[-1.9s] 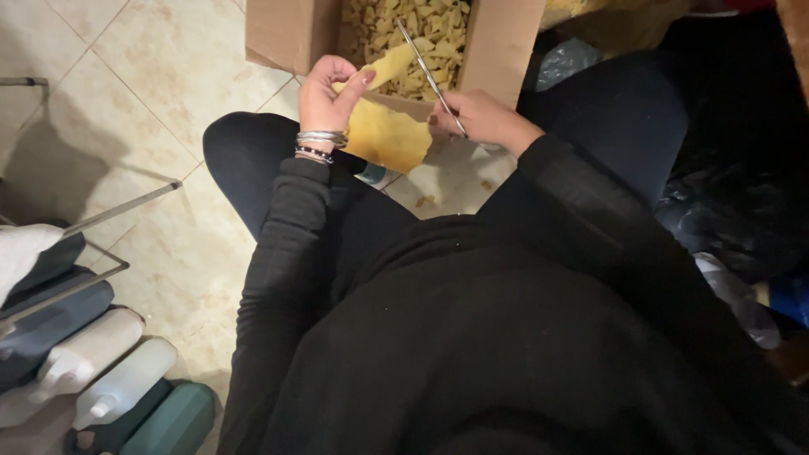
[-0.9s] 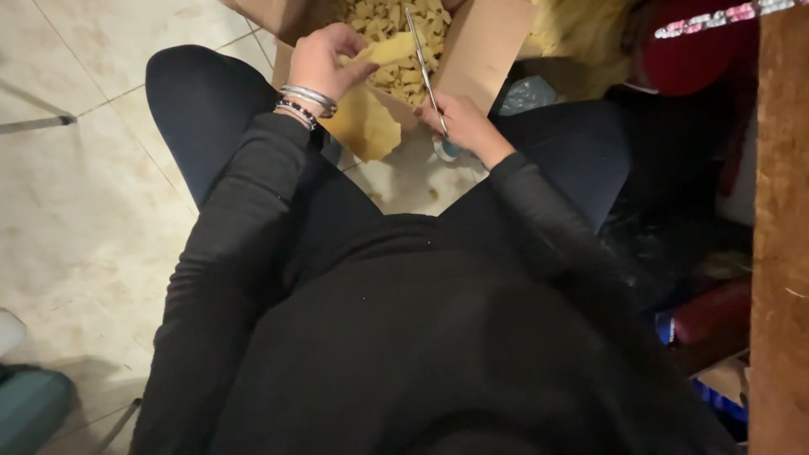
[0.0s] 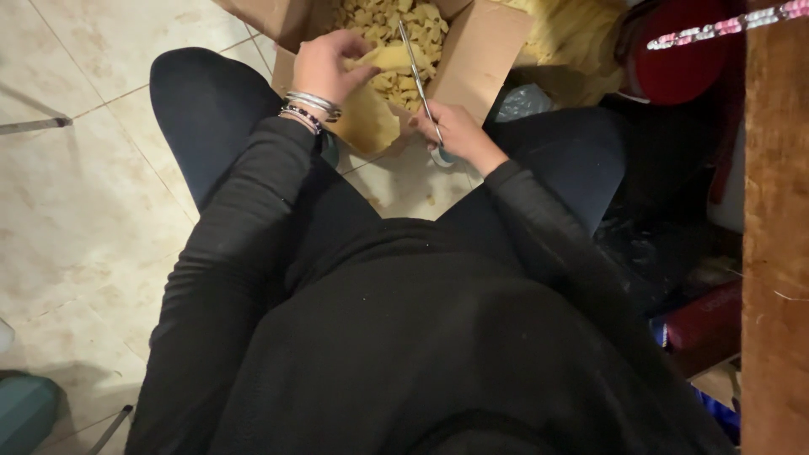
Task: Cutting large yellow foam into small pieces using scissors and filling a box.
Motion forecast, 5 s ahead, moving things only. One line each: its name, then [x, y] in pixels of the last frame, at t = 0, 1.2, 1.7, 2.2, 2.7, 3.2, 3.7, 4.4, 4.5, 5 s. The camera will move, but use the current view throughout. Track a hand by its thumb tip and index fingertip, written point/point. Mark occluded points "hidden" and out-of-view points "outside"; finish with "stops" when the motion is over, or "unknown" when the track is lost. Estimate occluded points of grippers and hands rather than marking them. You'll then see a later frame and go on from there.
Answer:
metal scissors: [420, 86] [412, 99] [415, 91] [414, 87] [414, 97] [404, 102] [414, 93] [413, 86] [413, 85] [418, 101]
yellow foam sheet: [368, 109] [377, 107] [375, 89] [385, 86] [380, 84] [385, 82] [378, 81] [382, 103] [384, 103] [366, 103]
left hand: [371, 71]/[363, 53] [380, 76]/[376, 57] [366, 62]/[365, 41] [384, 87]/[375, 39] [374, 74]/[365, 40] [385, 89]/[365, 40] [370, 72]/[366, 41] [389, 64]/[378, 44] [389, 73]/[384, 61] [376, 64]/[371, 51]
right hand: [418, 119]/[419, 129] [404, 136]/[416, 137] [412, 128]/[415, 137] [411, 123]/[416, 131] [412, 133]/[415, 143] [396, 142]/[414, 140] [409, 129]/[413, 137] [396, 130]/[422, 127] [400, 125]/[422, 127] [409, 138]/[427, 136]

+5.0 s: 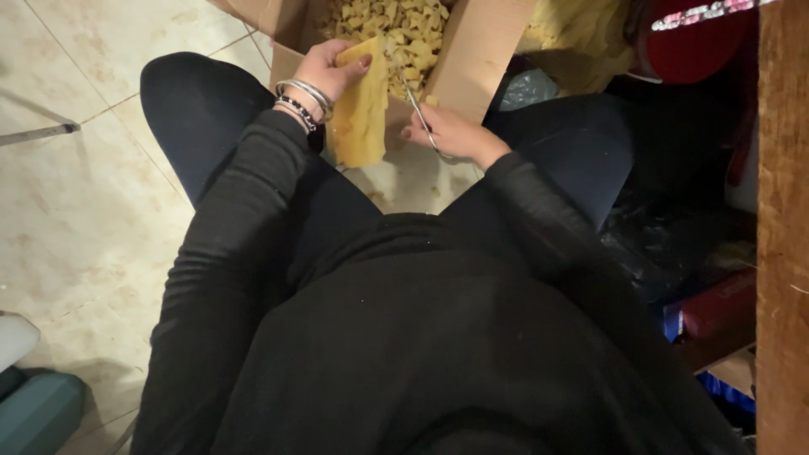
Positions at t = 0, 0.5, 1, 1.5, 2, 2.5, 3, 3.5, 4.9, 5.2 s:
metal scissors: [412, 99] [398, 92] [409, 103] [403, 94] [415, 94] [409, 93] [420, 103] [405, 91] [416, 120] [412, 112]
yellow foam sheet: [360, 104] [365, 115] [368, 110] [368, 110] [379, 109] [373, 110] [377, 105] [376, 106] [372, 114] [369, 116]
left hand: [368, 64]/[363, 52] [375, 74]/[372, 70] [371, 72]/[373, 62] [372, 72]/[375, 63] [379, 87]/[388, 64] [382, 82]/[380, 67] [375, 80]/[371, 60] [375, 77]/[359, 50] [388, 98]/[384, 75] [387, 96]/[385, 72]
right hand: [406, 136]/[424, 133] [389, 138]/[421, 126] [402, 146]/[422, 132] [398, 137]/[423, 137] [405, 144]/[429, 105] [404, 142]/[435, 124] [413, 146]/[441, 123] [402, 137]/[428, 131] [413, 168]/[418, 132] [401, 159]/[420, 138]

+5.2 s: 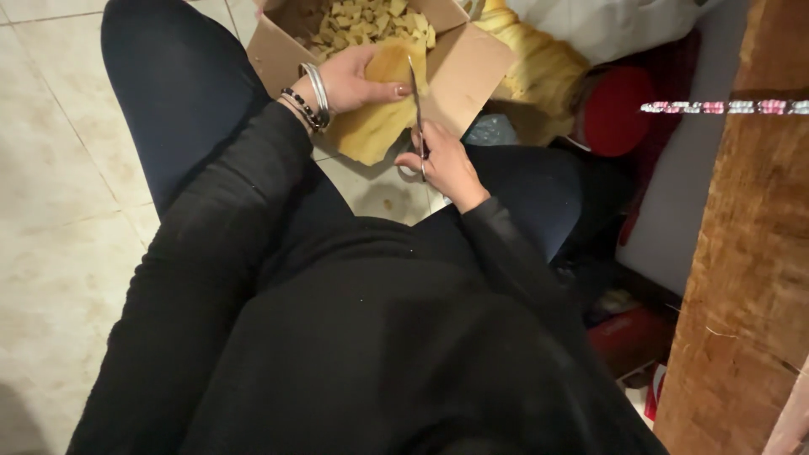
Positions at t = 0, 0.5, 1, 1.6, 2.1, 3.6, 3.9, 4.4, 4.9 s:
metal scissors: [418, 120] [420, 121] [419, 116] [422, 137] [421, 118] [485, 83] [461, 84] [456, 92] [411, 112]
yellow foam sheet: [377, 111] [377, 112] [377, 110] [376, 113] [377, 109] [384, 113] [385, 115] [373, 119] [350, 121]
left hand: [402, 98]/[403, 75] [409, 89]/[398, 71] [405, 85]/[399, 67] [406, 96]/[400, 75] [406, 79]/[405, 54] [409, 95]/[418, 64] [405, 106]/[421, 58] [388, 94]/[384, 82] [373, 83]/[358, 74]
right hand: [395, 162]/[418, 148] [406, 168]/[418, 165] [403, 167]/[413, 151] [406, 173]/[416, 161] [397, 158]/[421, 155] [453, 111]/[443, 96] [429, 99]/[426, 98] [425, 107]/[433, 103] [394, 143]/[404, 151]

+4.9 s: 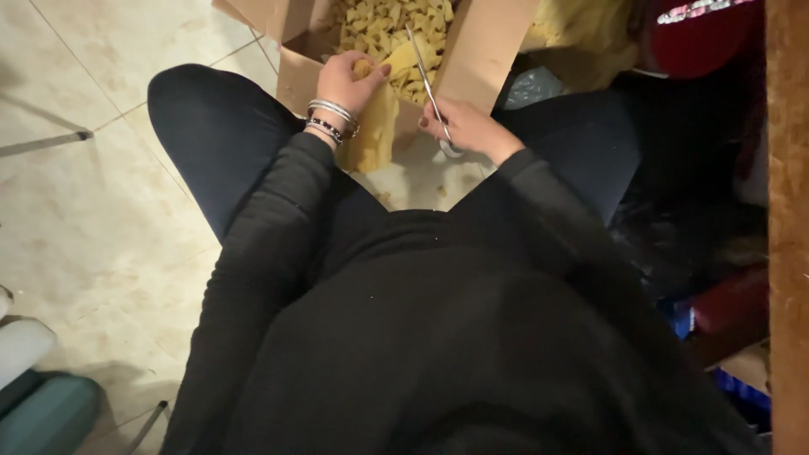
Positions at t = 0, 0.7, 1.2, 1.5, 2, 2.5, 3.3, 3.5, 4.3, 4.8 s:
metal scissors: [427, 86] [436, 101] [425, 94] [432, 107] [425, 103] [423, 107] [443, 73] [441, 82] [423, 112] [427, 111]
yellow foam sheet: [375, 116] [375, 122] [378, 126] [379, 126] [377, 129] [382, 133] [402, 95] [389, 94] [380, 109] [381, 112]
left hand: [385, 72]/[369, 69] [378, 68]/[357, 61] [383, 78]/[369, 73] [384, 74]/[369, 76] [381, 78]/[367, 80] [397, 87]/[387, 86] [415, 104]/[386, 49] [403, 96]/[392, 59] [394, 104]/[394, 82] [400, 88]/[376, 85]
right hand: [418, 122]/[433, 127] [437, 130]/[441, 141] [424, 128]/[434, 136] [430, 139]/[437, 143] [428, 138]/[436, 148] [429, 142]/[440, 148] [413, 105]/[430, 105] [429, 136]/[438, 110] [421, 161]/[445, 137] [432, 158]/[448, 145]

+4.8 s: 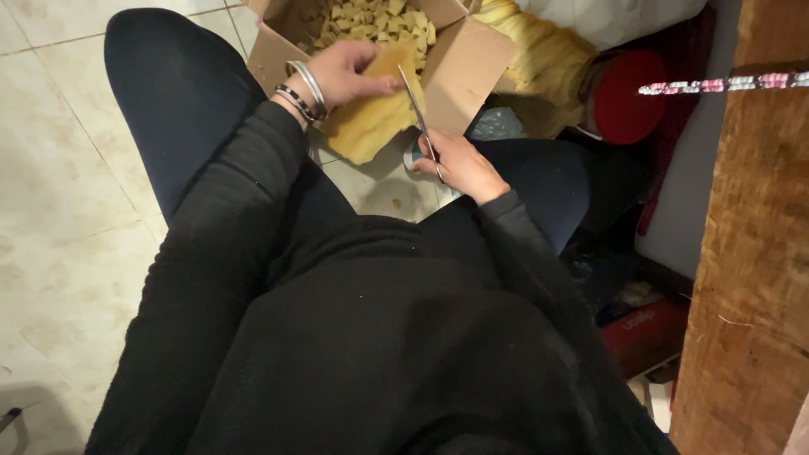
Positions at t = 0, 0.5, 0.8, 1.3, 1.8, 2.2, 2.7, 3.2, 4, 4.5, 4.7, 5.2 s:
metal scissors: [420, 121] [419, 111] [419, 117] [423, 117] [434, 115] [432, 93] [434, 99] [428, 96] [424, 104] [415, 101] [413, 113] [414, 105]
yellow foam sheet: [375, 109] [383, 113] [374, 127] [378, 123] [373, 102] [373, 103] [367, 104] [365, 114] stops
left hand: [401, 91]/[377, 82] [398, 109]/[399, 39] [407, 103]/[413, 77] [405, 96]/[402, 73] [389, 61]/[386, 42] [384, 64]/[382, 38] [375, 57]/[364, 33] [381, 72]/[381, 56] [377, 76]/[375, 62] [379, 77]/[372, 69] [386, 75]/[377, 64] [389, 79]/[369, 52]
right hand: [414, 167]/[432, 159] [407, 160]/[439, 151] [413, 163]/[439, 150] [426, 169]/[440, 154] [432, 151]/[436, 161] [424, 134]/[427, 139] [427, 129]/[428, 145] [420, 134]/[426, 144] [416, 138]/[422, 150] [412, 139]/[415, 149] [407, 148]/[413, 153] [410, 137]/[413, 151]

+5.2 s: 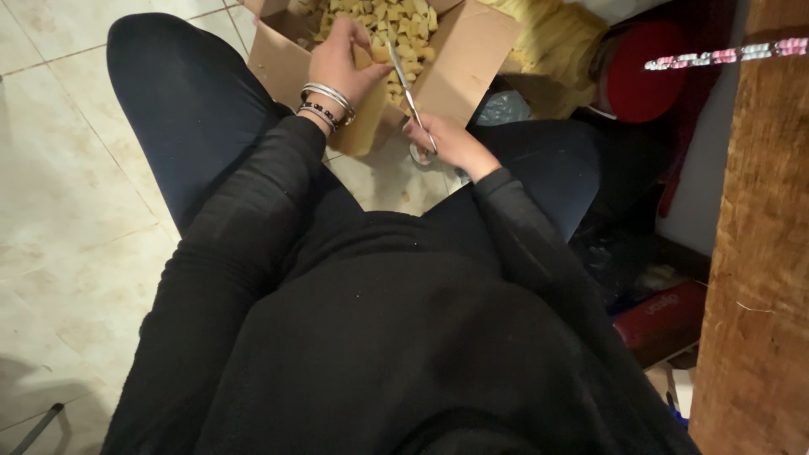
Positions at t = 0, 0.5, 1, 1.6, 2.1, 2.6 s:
metal scissors: [408, 96] [449, 70] [430, 118] [422, 110] [422, 112] [423, 124]
yellow foam sheet: [363, 111] [401, 87] [382, 89] [383, 94] [383, 102] [379, 124]
left hand: [382, 71]/[359, 45] [407, 98]/[389, 14] [395, 94]/[391, 68] [401, 92]/[399, 68] [400, 88]/[388, 79] [406, 103]/[379, 103]
right hand: [406, 129]/[411, 143] [413, 103]/[430, 111] [420, 168]/[438, 136] [409, 158]/[437, 144] [408, 159]/[434, 146] [419, 166]/[432, 146]

